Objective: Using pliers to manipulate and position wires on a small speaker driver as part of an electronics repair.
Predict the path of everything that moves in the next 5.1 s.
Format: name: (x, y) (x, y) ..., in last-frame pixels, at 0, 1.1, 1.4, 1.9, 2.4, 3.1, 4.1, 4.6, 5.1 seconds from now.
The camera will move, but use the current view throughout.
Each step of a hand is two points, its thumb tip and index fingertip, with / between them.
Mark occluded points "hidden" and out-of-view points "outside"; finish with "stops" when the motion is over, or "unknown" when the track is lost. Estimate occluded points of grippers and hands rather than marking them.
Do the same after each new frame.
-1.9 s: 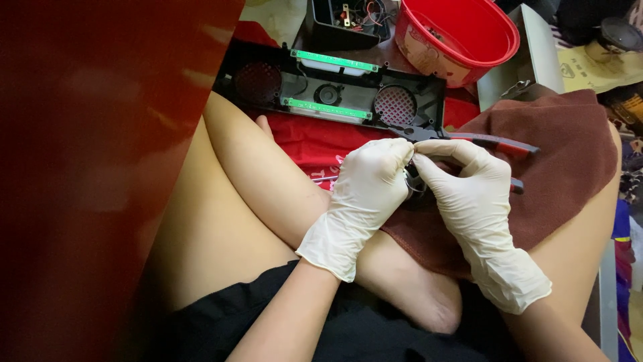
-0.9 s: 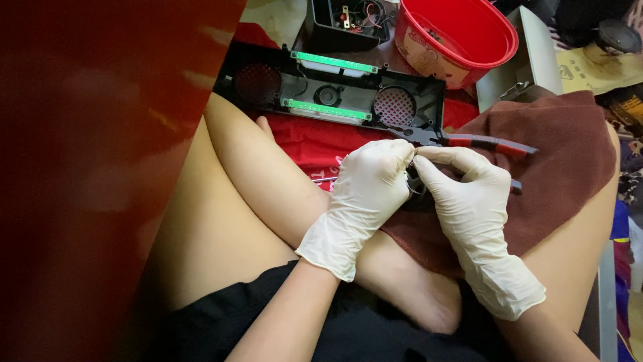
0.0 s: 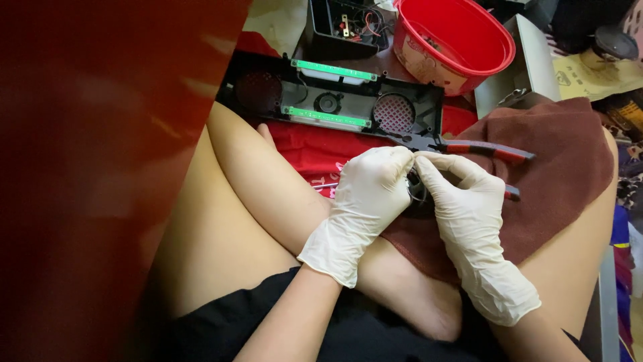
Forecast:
left hand: (402, 166)/(410, 171) (426, 166)/(437, 155) (436, 169)/(438, 154) (440, 155)/(438, 160) (424, 170)/(423, 161) (427, 173)/(425, 164) (429, 175)/(432, 166) (423, 170)/(430, 162) (419, 169)/(427, 161)
right hand: (408, 162)/(419, 154) (430, 157)/(433, 158) (427, 157)/(431, 161) (429, 155)/(430, 159) (426, 178)/(409, 155) (454, 166)/(424, 143) (443, 167)/(458, 182) (444, 177)/(431, 154) (451, 168)/(439, 152)

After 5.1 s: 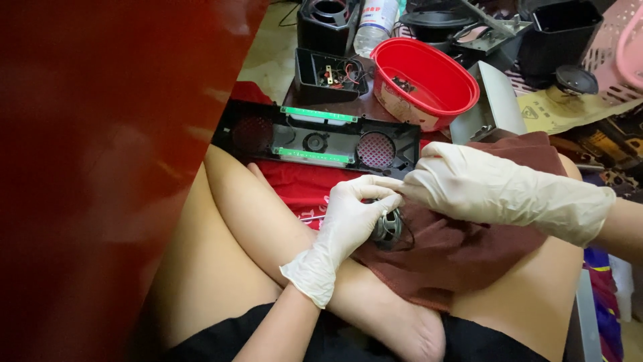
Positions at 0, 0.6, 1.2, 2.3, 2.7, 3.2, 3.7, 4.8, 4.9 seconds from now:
left hand: (394, 201)/(401, 194) (397, 204)/(402, 195) (400, 215)/(405, 212) (400, 216)/(405, 212) (399, 212)/(403, 209) (395, 212)/(399, 205) (396, 210)/(401, 204) (394, 208)/(399, 199) (394, 210)/(400, 205)
right hand: (418, 199)/(407, 186) (418, 203)/(412, 199) (458, 199)/(445, 180) (444, 206)/(433, 191) (420, 206)/(422, 220) (410, 215)/(405, 203) (414, 211)/(403, 193) (415, 214)/(407, 208) (412, 213)/(405, 205)

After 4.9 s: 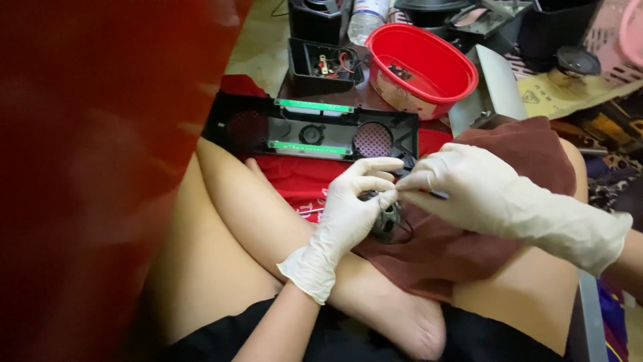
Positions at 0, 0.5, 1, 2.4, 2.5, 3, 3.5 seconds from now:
small round speaker driver with wires: (384, 216) (385, 221) (382, 216) (385, 219) (385, 219) (385, 219) (398, 219)
left hand: (394, 199)/(399, 194) (396, 207)/(402, 203) (394, 200)/(397, 197) (396, 199)/(401, 188) (396, 197)/(399, 189) (397, 200)/(400, 191) (404, 200)/(404, 208)
right hand: (412, 202)/(404, 194) (420, 205)/(414, 207) (406, 205)/(400, 197) (407, 203)/(396, 187) (405, 202)/(396, 184) (413, 201)/(408, 192) (430, 188)/(442, 198)

